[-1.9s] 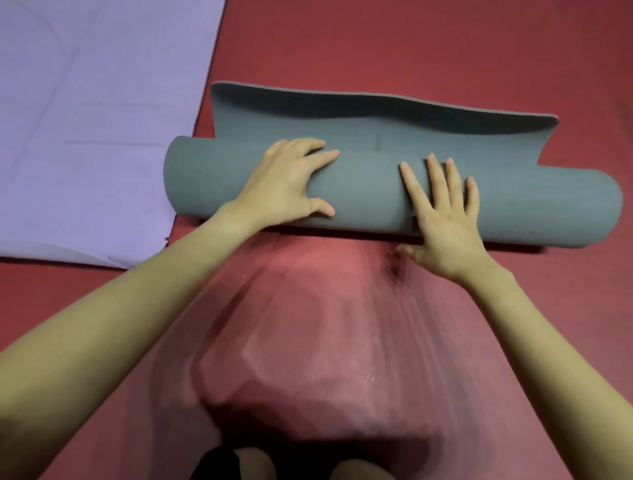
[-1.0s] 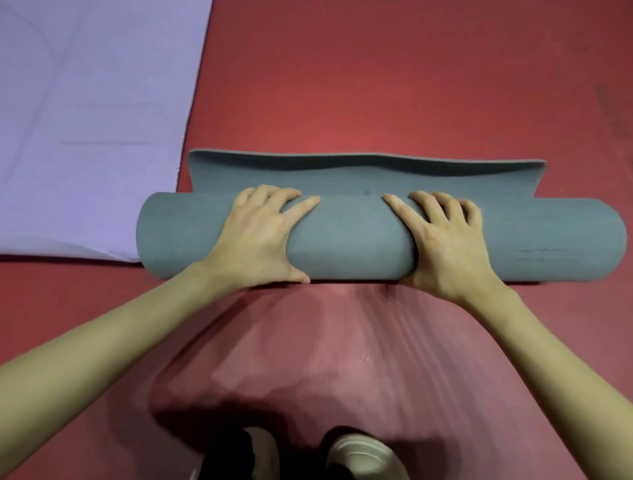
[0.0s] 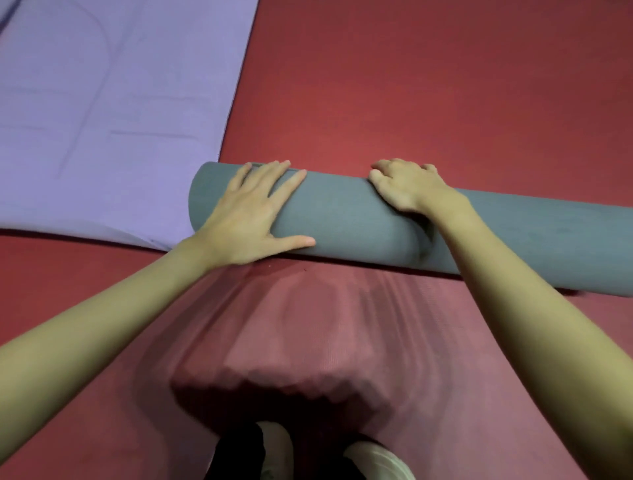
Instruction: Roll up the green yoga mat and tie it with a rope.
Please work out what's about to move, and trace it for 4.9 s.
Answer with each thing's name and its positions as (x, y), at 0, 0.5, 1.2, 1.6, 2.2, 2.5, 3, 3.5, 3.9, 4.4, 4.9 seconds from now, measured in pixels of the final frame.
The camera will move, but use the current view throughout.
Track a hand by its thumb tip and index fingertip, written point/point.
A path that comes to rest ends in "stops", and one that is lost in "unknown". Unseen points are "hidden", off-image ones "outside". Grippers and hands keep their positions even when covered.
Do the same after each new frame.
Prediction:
green yoga mat: (405, 228) (399, 231) (394, 229) (246, 212) (111, 210) (90, 205) (21, 162) hidden hidden hidden hidden
left hand: (312, 237)/(299, 171) (298, 232)/(286, 173) (225, 219)/(161, 134) (50, 189)/(32, 128) outside outside outside unknown
right hand: (374, 171)/(376, 177) (313, 214)/(345, 204) (303, 263)/(316, 161) (173, 242)/(182, 138) (64, 243)/(69, 154) (58, 236)/(58, 146) outside/(3, 82) outside unknown

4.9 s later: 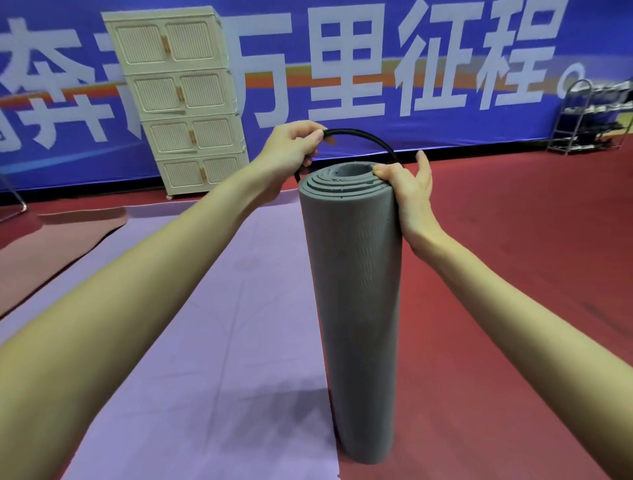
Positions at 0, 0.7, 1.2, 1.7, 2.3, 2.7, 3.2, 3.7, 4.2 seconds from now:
green yoga mat: (356, 302) (350, 306) (344, 305) (354, 309) stops
black rope loop: (346, 134) (359, 146) (339, 157) (355, 207) (349, 212) (361, 254) (369, 316) (368, 340) (370, 342)
left hand: (318, 133)/(333, 142) (342, 203)/(329, 160) (334, 192)/(291, 188) (320, 244)/(313, 218) (291, 216)/(301, 229) (305, 261)/(312, 273) (318, 317)/(321, 330) (319, 334)/(321, 345) (314, 318)/(311, 322)
right hand: (378, 171)/(365, 176) (380, 158)/(390, 153) (382, 149)/(374, 152) (390, 203)/(393, 211) (391, 218)/(405, 233) (403, 266)/(413, 272) (410, 322)/(415, 334) (406, 337)/(412, 353) (415, 319)/(418, 330)

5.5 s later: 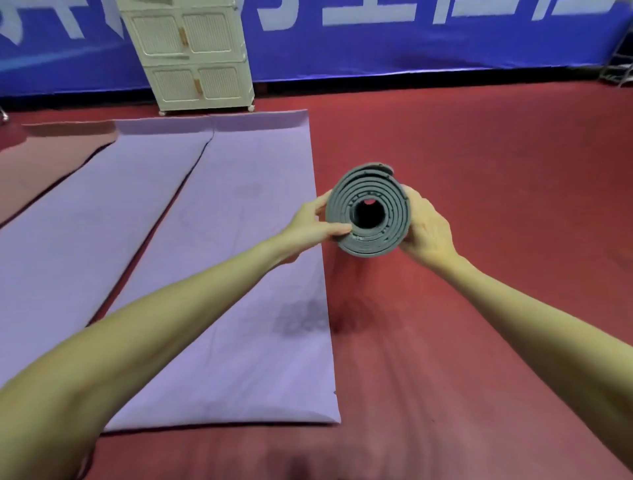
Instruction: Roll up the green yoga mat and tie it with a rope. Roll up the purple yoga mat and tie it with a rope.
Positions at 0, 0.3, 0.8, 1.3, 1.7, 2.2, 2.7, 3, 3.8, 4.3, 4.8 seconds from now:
green yoga mat: (368, 210) (362, 256) (395, 277) (397, 273) (373, 293) stops
black rope loop: hidden (363, 228) (393, 275) (395, 276) (384, 277) stops
purple yoga mat with line markings: (237, 247) (237, 247) (237, 247) (237, 247) (237, 247) (197, 296) (201, 327) (200, 330) (205, 336) (207, 341) (211, 338)
left hand: (349, 231)/(349, 200) (338, 312)/(332, 265) (395, 360)/(392, 334) (323, 335)/(328, 331) (196, 367)/(203, 368) (111, 416)/(115, 419) (104, 410)/(106, 410) (98, 426)/(105, 416) (116, 455)/(110, 448) (120, 464)/(118, 458) (131, 449)/(123, 440)
right hand: (387, 232)/(394, 188) (397, 280)/(381, 272) (419, 331)/(428, 308) (366, 320)/(374, 302) (269, 346)/(263, 330) (219, 410)/(226, 414) (231, 409)/(232, 403) (233, 422)/(231, 403) (232, 436)/(238, 431) (230, 444)/(238, 445) (234, 432)/(239, 432)

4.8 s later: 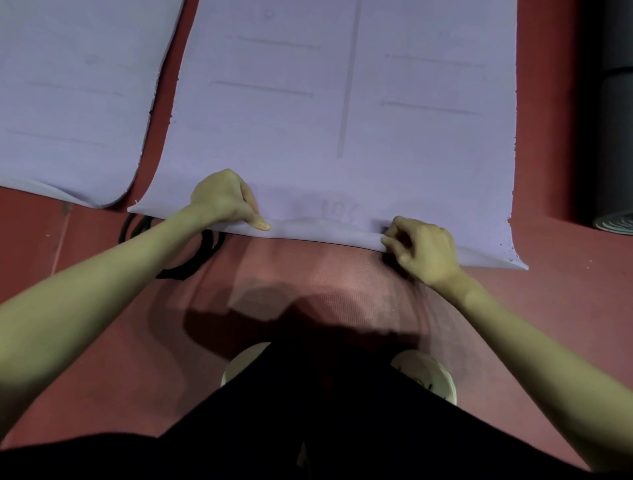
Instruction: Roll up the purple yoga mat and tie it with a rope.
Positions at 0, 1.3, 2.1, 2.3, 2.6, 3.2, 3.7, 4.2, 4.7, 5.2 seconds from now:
purple yoga mat with line markings: (344, 119) (344, 127) (346, 110) (346, 109) (345, 103) (348, 91) (347, 87) (344, 77) (350, 74) (354, 62)
left hand: (269, 230)/(255, 219) (266, 240)/(260, 222) (265, 208)/(270, 200) (267, 208)/(267, 199) (271, 204)/(260, 206) (273, 196)/(265, 191) (273, 191)/(264, 182) (279, 179)/(267, 177) (278, 171)/(270, 163) (283, 165)/(272, 156)
right hand: (387, 236)/(392, 237) (384, 235)/(391, 214) (377, 232)/(382, 202) (376, 230)/(386, 207) (378, 220)/(386, 209) (377, 213)/(388, 206) (366, 201)/(379, 197) (370, 190)/(384, 189) (365, 185)/(380, 179) (367, 169)/(376, 168)

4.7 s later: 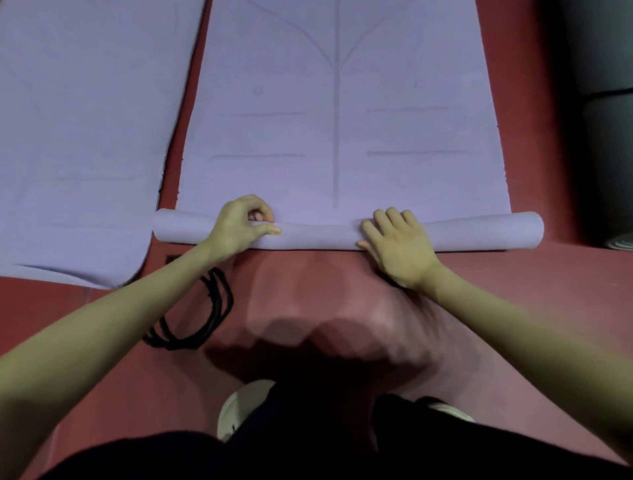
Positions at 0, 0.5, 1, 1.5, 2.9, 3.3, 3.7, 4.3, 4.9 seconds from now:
purple yoga mat with line markings: (338, 127) (331, 114) (334, 108) (332, 101) (331, 80) (331, 77) (330, 71) (330, 58) (332, 47)
left hand: (278, 231)/(269, 225) (281, 227)/(270, 218) (282, 215)/(275, 202) (276, 211)/(268, 196) (289, 176)/(280, 166) (292, 178)/(270, 161) (294, 152)/(278, 148) (294, 148)/(281, 132) (297, 136)/(281, 114)
right hand: (362, 235)/(376, 226) (361, 221)/(372, 216) (355, 226)/(376, 217) (355, 207)/(365, 199) (345, 194)/(367, 171) (344, 173)/(356, 161) (346, 176)/(365, 149) (345, 149)/(356, 134) (362, 149)/(376, 111)

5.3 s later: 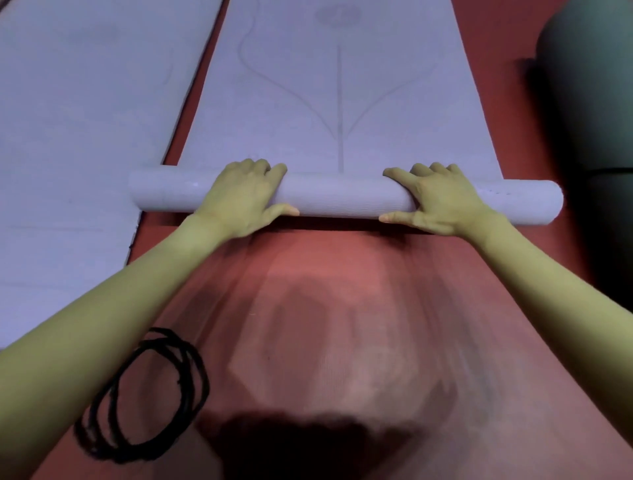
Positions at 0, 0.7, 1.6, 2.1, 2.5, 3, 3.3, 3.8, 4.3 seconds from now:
purple yoga mat with line markings: (340, 117) (338, 206) (342, 176) (341, 159) (341, 149) (338, 134) (338, 124) (338, 146) (339, 195)
left hand: (298, 208)/(274, 173) (294, 348)/(284, 298) (309, 313)/(294, 267) (308, 287)/(300, 249) (309, 291)/(293, 229) (306, 242)/(296, 197) (290, 250)/(289, 190) (279, 269)/(292, 206) (269, 348)/(281, 278)
right hand: (379, 216)/(387, 175) (389, 351)/(380, 307) (387, 276)/(390, 269) (376, 278)/(399, 252) (371, 242)/(391, 232) (363, 260)/(377, 209) (366, 256)/(374, 189) (378, 279)/(381, 217) (376, 350)/(371, 291)

